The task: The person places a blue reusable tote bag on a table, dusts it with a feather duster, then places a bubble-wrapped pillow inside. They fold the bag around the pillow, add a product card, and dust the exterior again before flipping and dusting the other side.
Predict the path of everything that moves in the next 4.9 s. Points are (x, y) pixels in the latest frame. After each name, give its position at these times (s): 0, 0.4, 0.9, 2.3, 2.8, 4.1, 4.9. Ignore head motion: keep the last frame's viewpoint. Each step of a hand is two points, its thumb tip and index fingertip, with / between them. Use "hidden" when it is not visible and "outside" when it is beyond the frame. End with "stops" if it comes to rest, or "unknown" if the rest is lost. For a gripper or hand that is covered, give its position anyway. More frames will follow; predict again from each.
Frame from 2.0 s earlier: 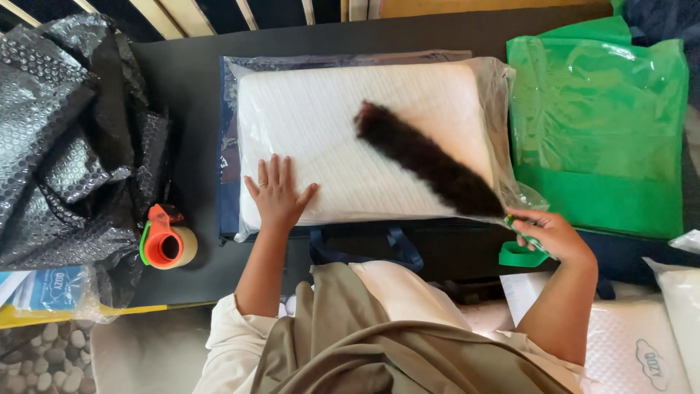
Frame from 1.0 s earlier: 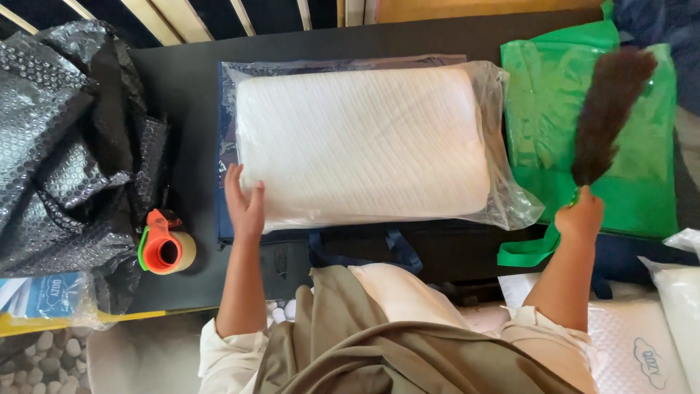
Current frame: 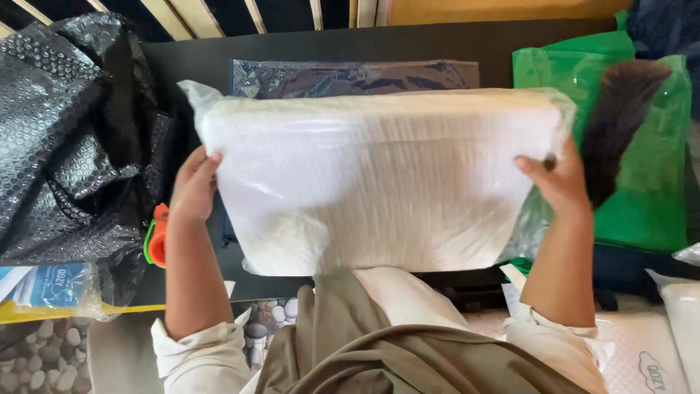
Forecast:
dark feather duster: (612, 137) (612, 137) (614, 141) (305, 167) (309, 172) (413, 107) (408, 149)
white plastic-wrapped pillow: (377, 181) (372, 159) (368, 148) stops
left hand: (222, 155)/(221, 144) (272, 188)/(255, 191) (256, 187)/(249, 186) (294, 200)/(260, 182) (294, 199)/(260, 181) (294, 197)/(257, 176) (292, 199)/(256, 176)
right hand: (518, 163)/(550, 121) (471, 200)/(489, 187) (573, 204)/(610, 202) (405, 179)/(394, 173) (402, 182)/(394, 176) (469, 173)/(468, 165) (493, 208)/(490, 194)

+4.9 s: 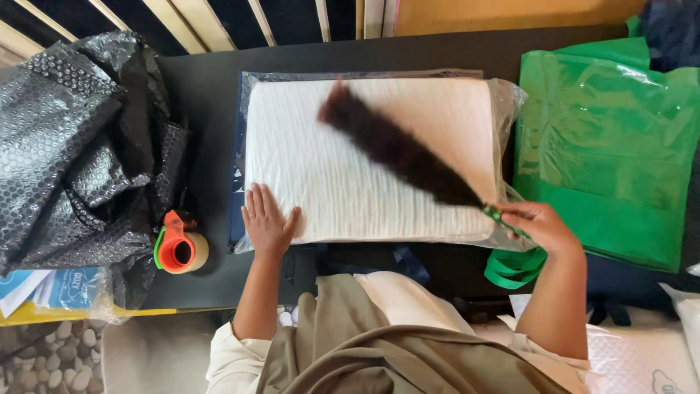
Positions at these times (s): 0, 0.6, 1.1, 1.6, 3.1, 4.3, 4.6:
dark feather duster: (413, 160) (447, 178) (486, 144) (607, 134) (508, 90) stops
white plastic-wrapped pillow: (372, 160) (372, 160) (372, 160) (372, 160) (380, 139) (401, 191) (407, 230)
blue tote bag with clear window: (238, 159) (238, 159) (238, 159) (238, 159) (238, 159) (262, 146) (284, 156)
left hand: (299, 209)/(264, 186) (297, 208)/(261, 186) (296, 208)/(261, 186) (296, 209)/(261, 186) (268, 194)/(262, 191) (299, 258)/(304, 242) (333, 264)/(357, 229)
right hand: (501, 219)/(498, 205) (538, 235)/(528, 224) (544, 227)/(538, 214) (590, 209)/(599, 200) (472, 184)/(509, 160) (289, 182)/(293, 190) (341, 321)/(344, 317)

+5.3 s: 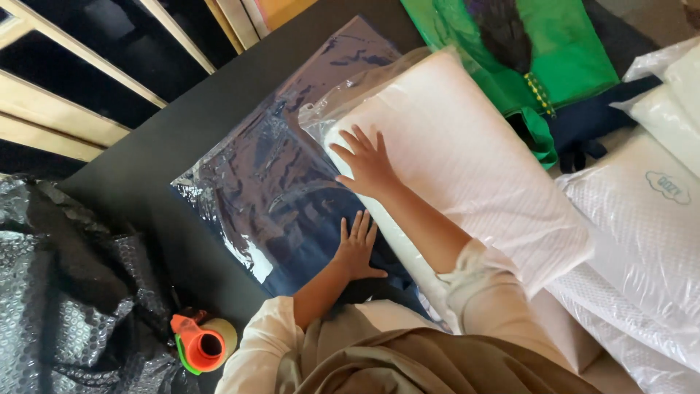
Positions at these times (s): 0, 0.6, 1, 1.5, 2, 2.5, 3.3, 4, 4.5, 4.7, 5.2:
white plastic-wrapped pillow: (459, 181) (470, 158) (483, 151) (453, 158) (447, 173) (451, 180) (384, 127) (375, 128) (372, 129) (368, 130) (342, 147)
blue tote bag with clear window: (290, 175) (296, 163) (226, 148) (226, 164) (253, 162) (271, 171) (234, 142) (217, 152) (228, 147) (225, 150) (221, 161)
left hand: (384, 276)/(377, 223) (365, 233)/(362, 193) (283, 175)/(260, 167) (239, 151)/(276, 145) (272, 173)/(317, 165) (351, 222)/(325, 204) (307, 159)/(298, 127) (293, 191)/(295, 190) (318, 230)/(304, 211) (310, 246)/(314, 239) (309, 265)/(310, 260)
right hand: (339, 178)/(331, 147) (401, 90)/(412, 96) (441, 86)/(449, 96) (348, 131)/(356, 134) (319, 141)/(323, 140) (432, 166)/(439, 140) (456, 212)/(485, 174) (318, 301)/(304, 293) (341, 243)/(343, 243) (336, 230)/(344, 233) (290, 227)/(303, 235)

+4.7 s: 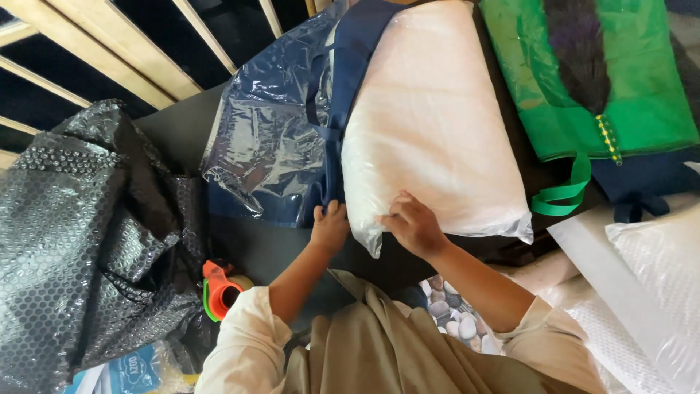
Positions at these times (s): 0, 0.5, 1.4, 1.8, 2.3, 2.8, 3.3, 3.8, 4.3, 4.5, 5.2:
white plastic-wrapped pillow: (432, 129) (403, 140) (399, 133) (386, 175) (375, 193) (391, 195) (399, 204) (405, 189) (409, 201) (410, 207) (377, 141)
blue tote bag with clear window: (290, 120) (290, 126) (304, 125) (347, 101) (341, 112) (345, 124) (363, 151) (372, 143) (384, 168) (386, 173) (378, 153)
left hand: (342, 231)/(347, 226) (338, 247)/(340, 243) (337, 227)/(326, 222) (258, 196)/(255, 190) (255, 210)/(250, 209) (271, 234)/(275, 237) (292, 282)/(291, 278) (297, 265)/(289, 256) (305, 296)/(308, 300) (319, 315)/(318, 301) (315, 248)/(309, 258)
right hand: (379, 217)/(386, 221) (335, 204)/(345, 215) (447, 183)/(457, 187) (362, 284)/(370, 267) (484, 122)/(485, 101) (496, 123)/(491, 119) (516, 162)/(515, 157) (523, 163)/(517, 163) (577, 197)/(541, 168) (561, 238)/(545, 189) (504, 148)/(522, 158)

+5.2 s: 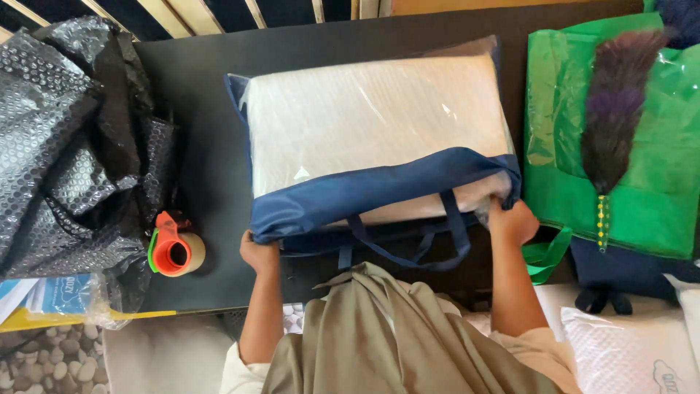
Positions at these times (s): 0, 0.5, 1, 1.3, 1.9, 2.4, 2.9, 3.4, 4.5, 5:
white plastic-wrapped pillow: (377, 142) (377, 136) (376, 121) (381, 120) (372, 131) stops
blue tote bag with clear window: (377, 153) (376, 148) (377, 133) (386, 133) (400, 135) (414, 137) (414, 137) (414, 137) (414, 137) (381, 144)
blue and white product card: (13, 297) (13, 297) (13, 297) (13, 297) (13, 297) (13, 297) outside (36, 305) (102, 273) (445, 227)
left hand: (273, 234)/(261, 243) (268, 219)/(259, 218) (239, 233)/(232, 226) (272, 220)/(282, 206) (276, 240)/(285, 226) (125, 287)/(144, 306) (70, 284)/(60, 285) (111, 262)/(94, 261) (157, 270)/(149, 239) (352, 262)/(353, 255)
right hand: (494, 196)/(508, 212) (488, 203)/(508, 195) (512, 199)/(524, 198) (453, 202)/(440, 192) (443, 222)/(425, 208) (416, 256)/(398, 226) (370, 257)/(376, 226) (359, 253)/(370, 226) (218, 318)/(213, 240) (459, 256)/(483, 240)

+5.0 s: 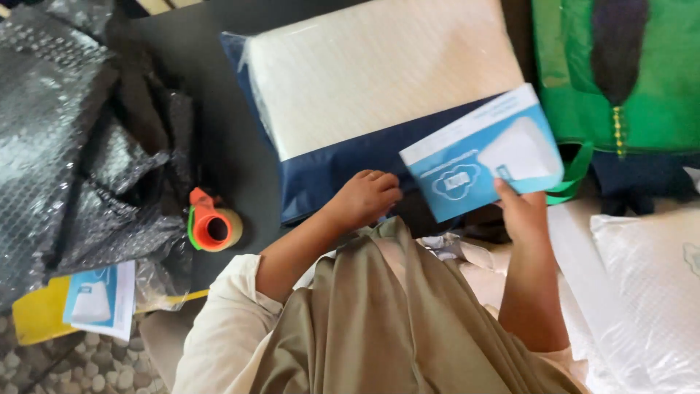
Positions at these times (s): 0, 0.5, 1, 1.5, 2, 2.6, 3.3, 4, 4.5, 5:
blue tote bag with clear window: (383, 104) (368, 109) (374, 100) (381, 97) (382, 101) (379, 101) (393, 98) (398, 106) (387, 110) (370, 113)
blue and white product card: (482, 154) (546, 198) (406, 193) (406, 148) (406, 96) (386, 69) stops
left hand: (399, 203)/(397, 197) (392, 172)/(401, 176) (398, 180)/(406, 196) (407, 198)/(423, 207) (411, 209)/(415, 207) (406, 207)/(403, 206) (290, 213)/(284, 213) (284, 216)/(278, 215) (274, 211)/(272, 210) (265, 215)/(264, 215)
right hand: (499, 181)/(518, 162) (548, 211)/(547, 212) (425, 174)/(427, 166) (429, 145)/(434, 128) (430, 154)/(432, 131) (378, 119)/(388, 88) (320, 230)/(316, 224) (291, 223)/(296, 225) (351, 205)/(352, 204) (455, 171)/(458, 172)

